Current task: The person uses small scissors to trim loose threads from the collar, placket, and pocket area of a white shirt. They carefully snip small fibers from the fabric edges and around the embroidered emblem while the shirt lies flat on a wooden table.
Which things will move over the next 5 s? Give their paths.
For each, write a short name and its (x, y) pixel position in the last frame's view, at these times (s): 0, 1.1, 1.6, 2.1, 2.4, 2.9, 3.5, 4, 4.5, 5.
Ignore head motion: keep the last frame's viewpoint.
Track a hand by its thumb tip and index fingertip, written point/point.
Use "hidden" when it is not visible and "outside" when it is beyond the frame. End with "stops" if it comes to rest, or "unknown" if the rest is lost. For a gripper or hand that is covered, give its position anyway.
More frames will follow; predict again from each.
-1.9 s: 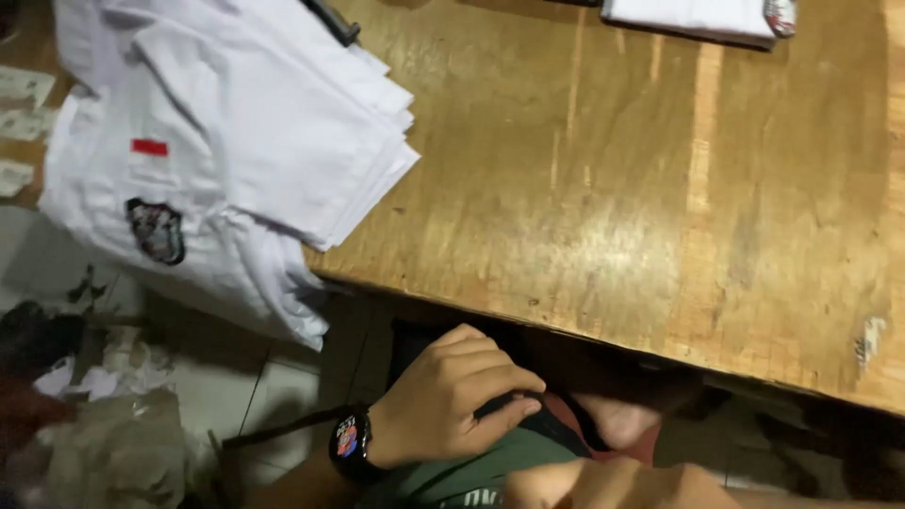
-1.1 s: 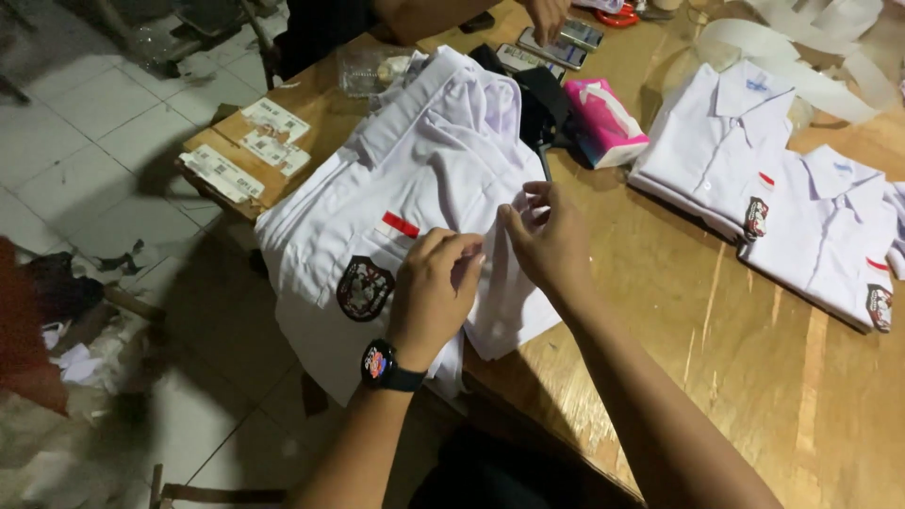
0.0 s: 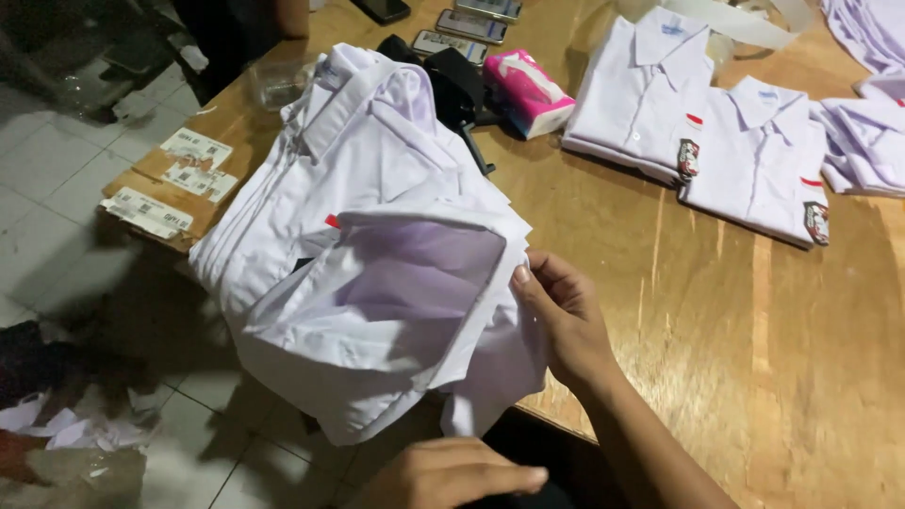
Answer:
white short-sleeved shirt with emblem: (396, 311) outside (737, 393) (724, 380) (719, 382) (710, 390) (697, 385) (702, 373) (685, 376) (711, 374)
left hand: (518, 498)/(537, 441) outside (808, 331)/(796, 311) (804, 490)/(801, 464) (713, 422)/(699, 366) (711, 367)/(691, 328) (722, 251)/(712, 253) (728, 248)/(719, 251) (724, 253)/(717, 251) (774, 264)/(791, 225)
right hand: (518, 272)/(502, 273) outside outside (803, 440)/(806, 429) (777, 415)/(788, 390) (789, 362)/(788, 364) (751, 287)/(753, 281) (769, 276)/(763, 284) outside (782, 308)/(797, 316)

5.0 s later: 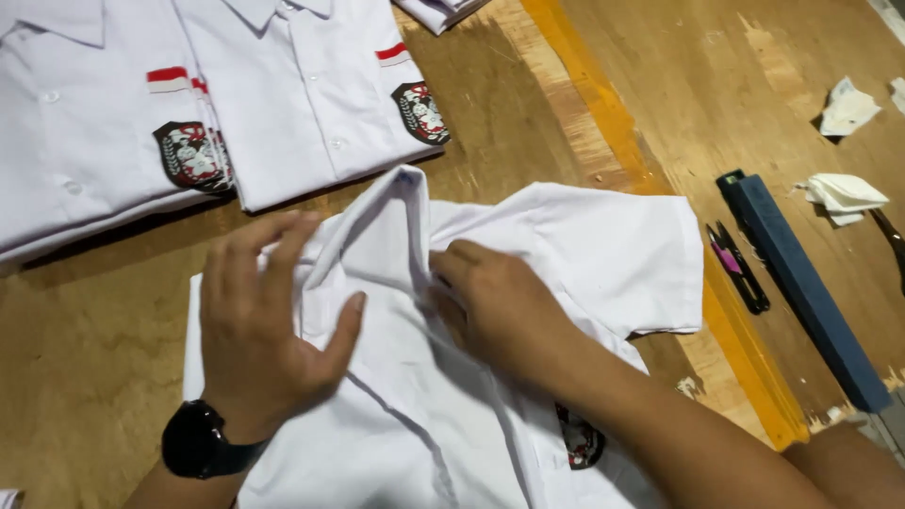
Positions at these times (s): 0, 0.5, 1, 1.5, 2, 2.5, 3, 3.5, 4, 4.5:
white short-sleeved shirt with emblem: (445, 382) (434, 415) (425, 425) (430, 427) (424, 426) (402, 437) (366, 449) (371, 445) (388, 459) (439, 463)
left hand: (345, 285)/(319, 217) (381, 326)/(415, 259) (388, 291)/(392, 257) (395, 301)/(375, 232) (386, 295)/(363, 233) (318, 382)/(300, 395) (352, 480)/(342, 479) (347, 477)/outside (338, 448)/(333, 472) (414, 400)/(424, 376)
right hand: (427, 296)/(449, 291) (436, 285)/(437, 241) (433, 312)/(443, 296) (408, 279)/(401, 271) (515, 172)/(528, 189) (395, 327)/(420, 335) (382, 406)/(357, 375) (379, 403)/(361, 392) (525, 166)/(554, 175) (563, 315)/(563, 294)

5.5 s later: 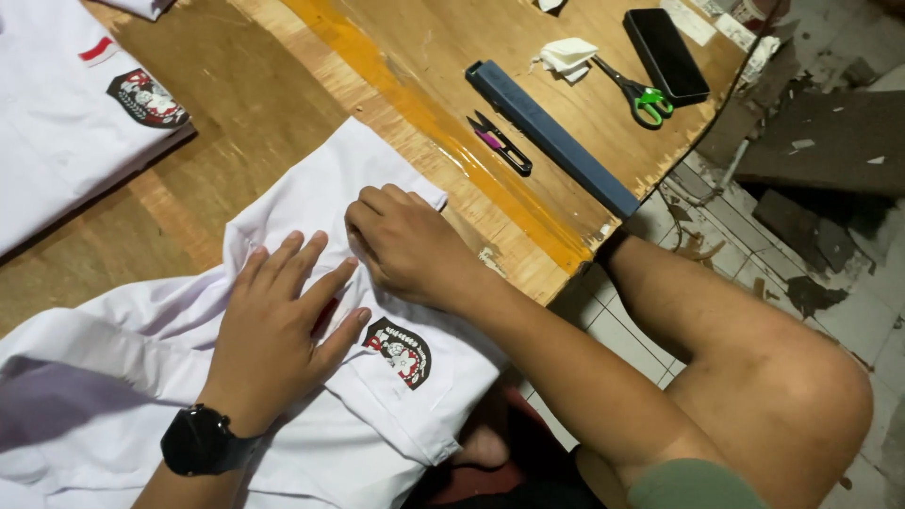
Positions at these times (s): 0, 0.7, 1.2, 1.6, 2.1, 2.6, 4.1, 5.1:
white short-sleeved shirt with emblem: (269, 361) (258, 403) (245, 410) (225, 420) (218, 419) (219, 422) (238, 382) (218, 408)
black and pink thread snips: (499, 144) (499, 144) (499, 144) (499, 144) (499, 144) (499, 144) (498, 142) (312, 388)
left hand: (365, 313)/(355, 268) (249, 419)/(210, 431) (176, 412)/(195, 370) (173, 479)/(194, 462) (132, 493)/(144, 484) (248, 495)/(251, 472) (260, 454)/(266, 453) (222, 435)/(241, 437)
right hand: (352, 235)/(363, 237) (316, 389)/(308, 344) (330, 329)/(320, 314) (267, 446)/(246, 426) (258, 455)/(260, 456) (267, 453)/(266, 447) (494, 160)/(511, 135) (303, 404)/(291, 401)

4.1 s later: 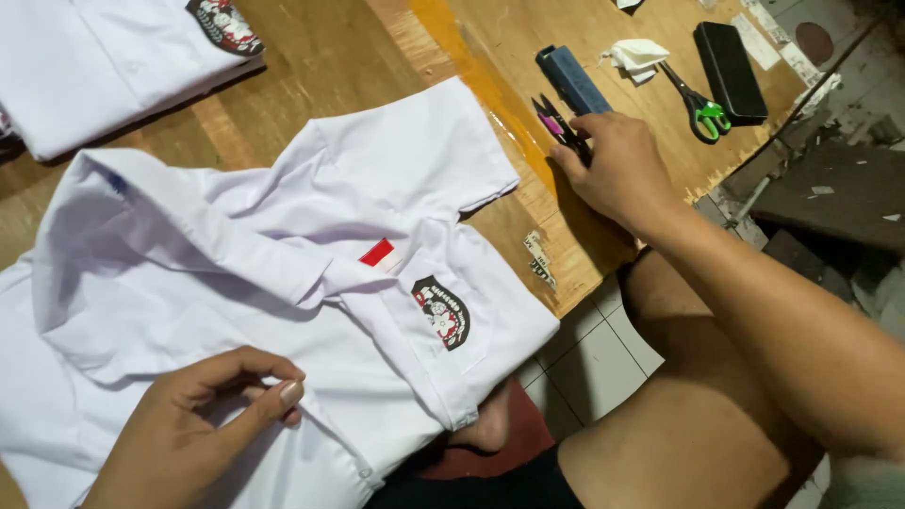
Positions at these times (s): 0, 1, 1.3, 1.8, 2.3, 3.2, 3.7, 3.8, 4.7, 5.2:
white short-sleeved shirt with emblem: (283, 318) (272, 336) (266, 327) (265, 322) (254, 327) (264, 330) stops
black and pink thread snips: (561, 129) (372, 330) (352, 335) stops
left hand: (297, 391)/(301, 391) (275, 362)/(288, 369) (262, 350)/(287, 357) (264, 348)/(289, 355) (263, 357)/(263, 357) (267, 359)/(275, 364) stops
right hand: (555, 145)/(574, 124) (355, 346)/(338, 343) (337, 355)/(324, 345) (328, 349)/(319, 347) (333, 344)/(326, 340) (329, 347)/(321, 343) stops

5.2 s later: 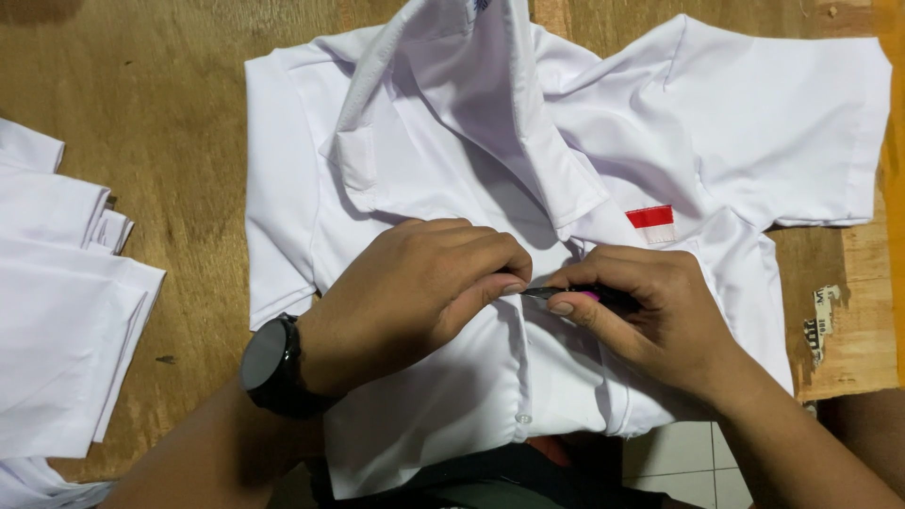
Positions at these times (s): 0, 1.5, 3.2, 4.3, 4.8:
black and pink thread snips: (581, 296) (581, 294) hidden (612, 273) (614, 269)
left hand: (516, 283)/(512, 286) (518, 284)/(514, 287) (538, 337)/(502, 326) (518, 298)/(542, 252) (504, 295)/(537, 248)
right hand: (557, 300)/(543, 289) (556, 299)/(543, 290) outside (529, 303)/(529, 288) (554, 277)/(553, 294)

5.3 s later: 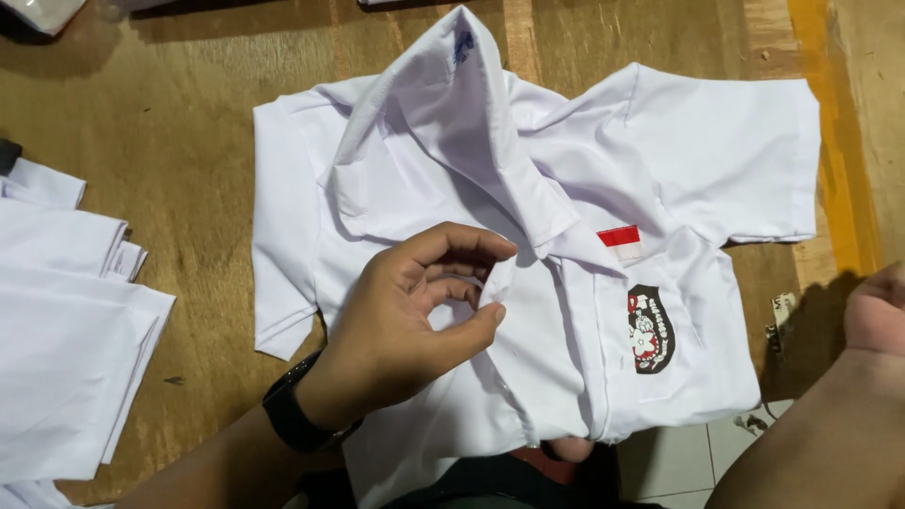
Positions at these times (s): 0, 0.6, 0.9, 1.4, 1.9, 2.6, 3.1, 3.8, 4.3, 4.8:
white short-sleeved shirt with emblem: (509, 254) (498, 278) (501, 274) (497, 275) (515, 282) (511, 283) (500, 282) (505, 263) (516, 246) (526, 236)
black and pink thread snips: (601, 286) (612, 289) (557, 343) (542, 350) outside (671, 259) (666, 253) (627, 137) (635, 155) (652, 177)
left hand: (498, 307)/(514, 261) (429, 285)/(466, 241) (451, 323)/(481, 324) (496, 368)/(496, 347) (510, 358)/(505, 337) (535, 163)/(519, 162) (531, 142)/(504, 159) (532, 178)/(528, 156) (542, 157)/(527, 170) (543, 172)/(548, 161)
right hand: outside (549, 310)/(545, 286) (539, 368)/(534, 369) (519, 366)/(516, 358) outside (621, 252)/(643, 286) (609, 267)/(609, 259) (551, 175)/(558, 172) (557, 178)/(568, 166) (569, 171)/(572, 161)

